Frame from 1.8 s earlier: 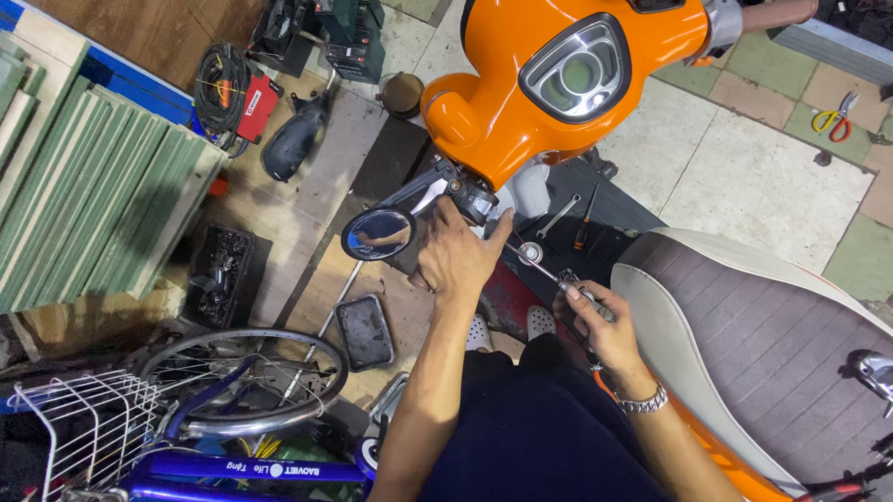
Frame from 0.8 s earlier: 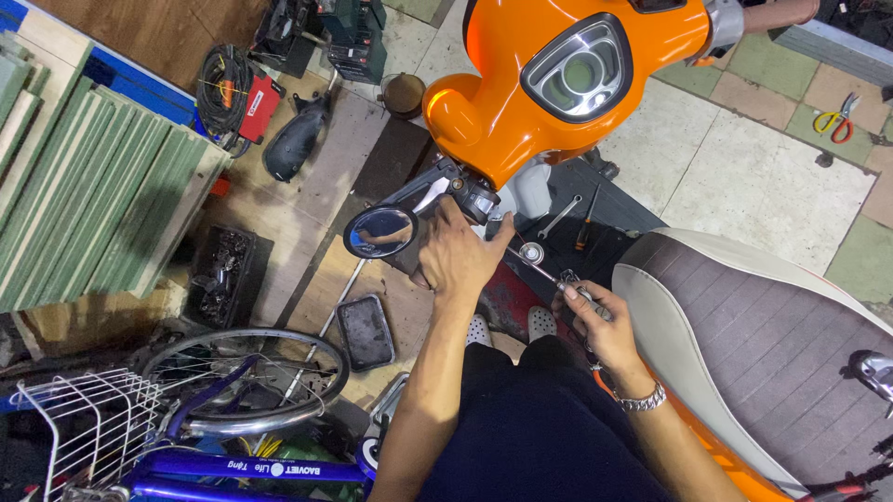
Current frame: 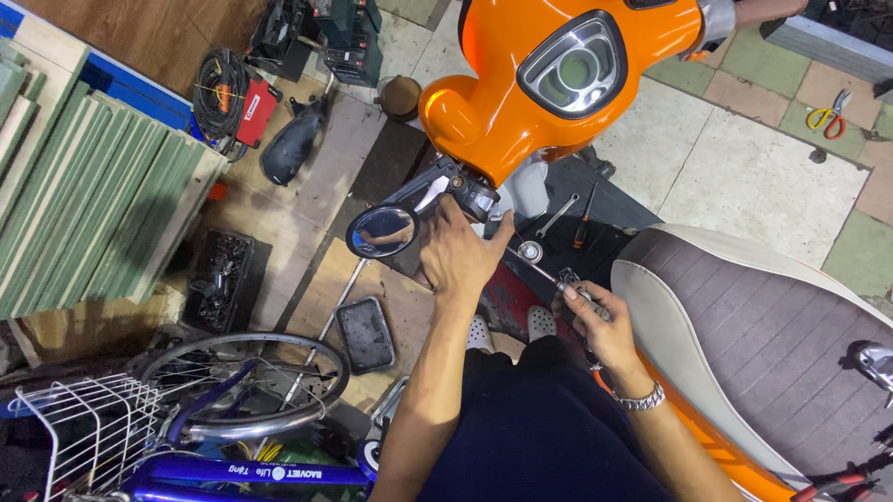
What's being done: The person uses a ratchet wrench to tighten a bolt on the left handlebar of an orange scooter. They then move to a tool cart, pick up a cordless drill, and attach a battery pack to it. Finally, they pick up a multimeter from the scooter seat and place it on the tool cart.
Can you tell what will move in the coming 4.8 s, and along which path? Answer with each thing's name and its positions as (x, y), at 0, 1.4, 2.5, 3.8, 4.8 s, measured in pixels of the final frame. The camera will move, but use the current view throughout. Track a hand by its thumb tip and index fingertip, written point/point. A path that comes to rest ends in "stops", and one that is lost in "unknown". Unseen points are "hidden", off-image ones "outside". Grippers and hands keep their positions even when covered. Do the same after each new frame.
metal air blow gun: (575, 289) (576, 288) (574, 286) (577, 285) (683, 339)
orange air hose: (600, 381) (602, 378) (599, 375) (605, 375) (633, 428)
left hand: (510, 215)/(446, 202) (509, 211)/(448, 204) (504, 211)/(442, 195) (514, 211)/(449, 202) (627, 407)/(631, 378)
right hand: (568, 291)/(558, 299) (569, 290)/(559, 296) (565, 287)/(555, 292) (569, 286)/(558, 292) (706, 335)/(680, 331)

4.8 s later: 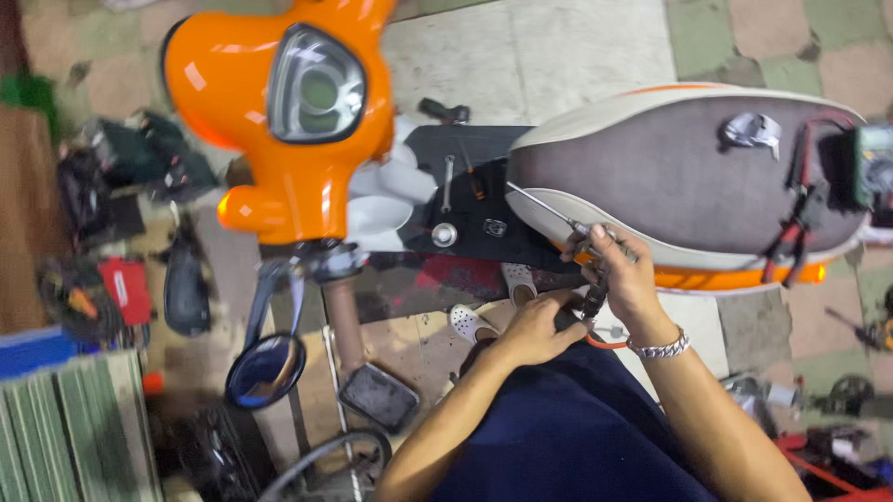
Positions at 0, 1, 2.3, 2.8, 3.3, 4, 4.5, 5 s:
metal air blow gun: (586, 240) (739, 324) outside outside outside outside outside outside
orange air hose: (600, 342) (792, 412) outside outside outside outside outside outside
left hand: (587, 325)/(576, 296) (738, 354)/(728, 354) outside outside outside outside outside outside
right hand: (595, 229)/(577, 237) (803, 471)/(780, 450) outside outside outside outside outside outside

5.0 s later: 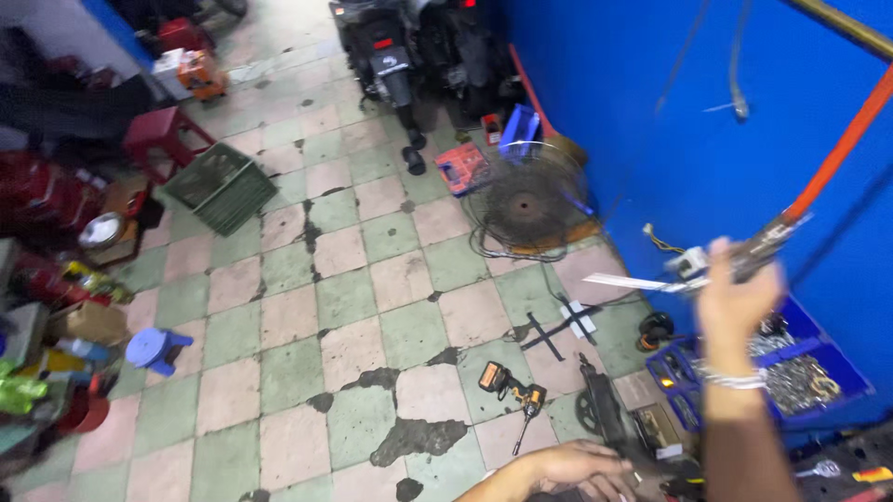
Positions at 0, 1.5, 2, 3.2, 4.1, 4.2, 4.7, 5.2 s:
right hand: (719, 243)/(730, 254) outside unknown

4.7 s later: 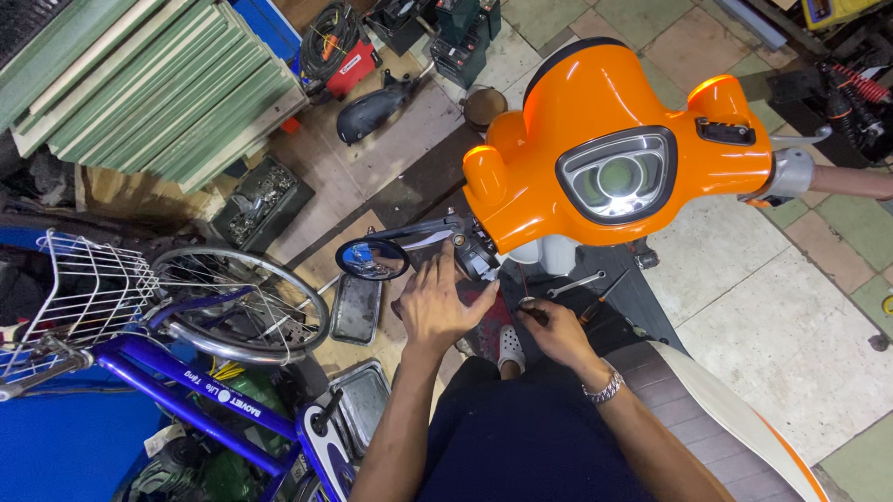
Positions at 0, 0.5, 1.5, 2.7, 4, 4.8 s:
left hand: (495, 283)/(446, 240) (494, 282)/(447, 241) (507, 278)/(443, 235) (446, 309)/(441, 259) (432, 313)/(464, 281) (424, 308)/(460, 287)
right hand: (519, 316)/(520, 307) (522, 316)/(523, 306) (518, 315)/(518, 305) (485, 292)/(486, 282) (451, 288)/(495, 284) (463, 292)/(493, 283)

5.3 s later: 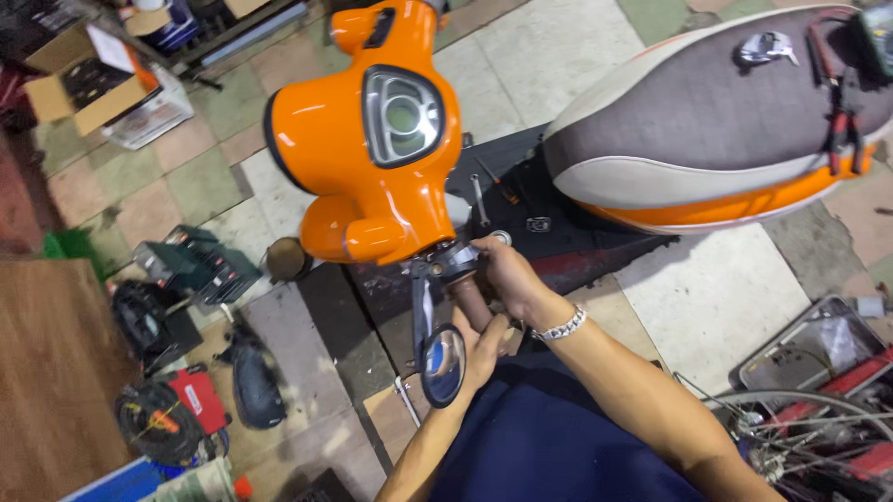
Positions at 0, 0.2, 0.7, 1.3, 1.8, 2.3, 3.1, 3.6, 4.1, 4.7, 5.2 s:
orange scooter handlebar: (391, 123) (391, 123) (387, 119) (392, 126) (402, 143) stops
silver wrench: (480, 199) (480, 199) (480, 199) (480, 199) (480, 199) (480, 199) (484, 193) (489, 188) (515, 283) (357, 471) (214, 277)
orange and black screwdriver: (501, 187) (501, 187) (501, 187) (501, 187) (501, 187) (501, 187) (506, 180) (523, 206) (548, 298) (379, 451) (250, 278)
handlebar switch part: (537, 223) (537, 223) (537, 223) (537, 223) (537, 223) (537, 223) (537, 223) (545, 256) (511, 333) (447, 480) (282, 352)
left hand: (505, 319)/(477, 292) (508, 316)/(487, 289) (507, 317)/(478, 283) (514, 316)/(492, 288) (513, 332)/(512, 333) (532, 246)/(523, 254) (495, 222)/(477, 222) (504, 209)/(494, 215) (542, 310)/(524, 310) (404, 477)/(403, 463) (240, 324)/(230, 309)
right hand: (477, 242)/(458, 262) (480, 241)/(455, 263) (483, 239)/(451, 257) (500, 241)/(462, 267) (539, 252)/(522, 268) (550, 238)/(549, 237) (513, 198)/(522, 183) (531, 229)/(528, 233) (530, 288)/(530, 298) (382, 463)/(389, 472) (246, 304)/(248, 303)

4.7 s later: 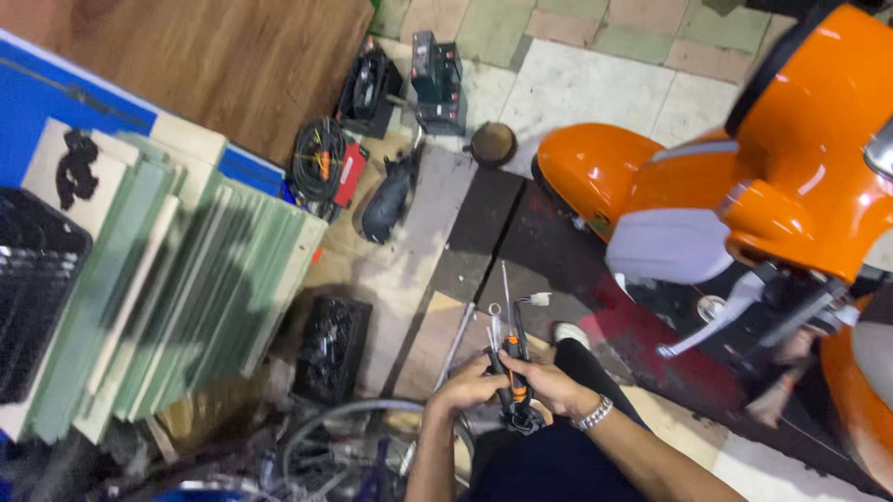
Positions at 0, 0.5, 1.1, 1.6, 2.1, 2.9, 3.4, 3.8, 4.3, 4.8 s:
silver wrench: (495, 342) (550, 100) outside outside (879, 17) (722, 124) outside outside outside hidden
orange and black screwdriver: (513, 346) (562, 127) outside outside (828, 30) (696, 118) outside outside outside outside
handlebar switch part: (523, 417) (507, 207) (531, 53) outside outside (713, 73) outside outside outside outside
grey and red cordless drill: (715, 191) (715, 191) (715, 191) (715, 191) (715, 191) (693, 188) outside outside outside outside
left hand: (508, 381)/(509, 371) (522, 156)/(521, 138) outside outside (830, 27)/(823, 34) (687, 174)/(691, 171) outside outside outside outside
right hand: (502, 354)/(492, 364) (529, 146)/(525, 146) outside/(578, 9) outside (822, 24)/(808, 24) (708, 98)/(698, 99) outside outside outside outside

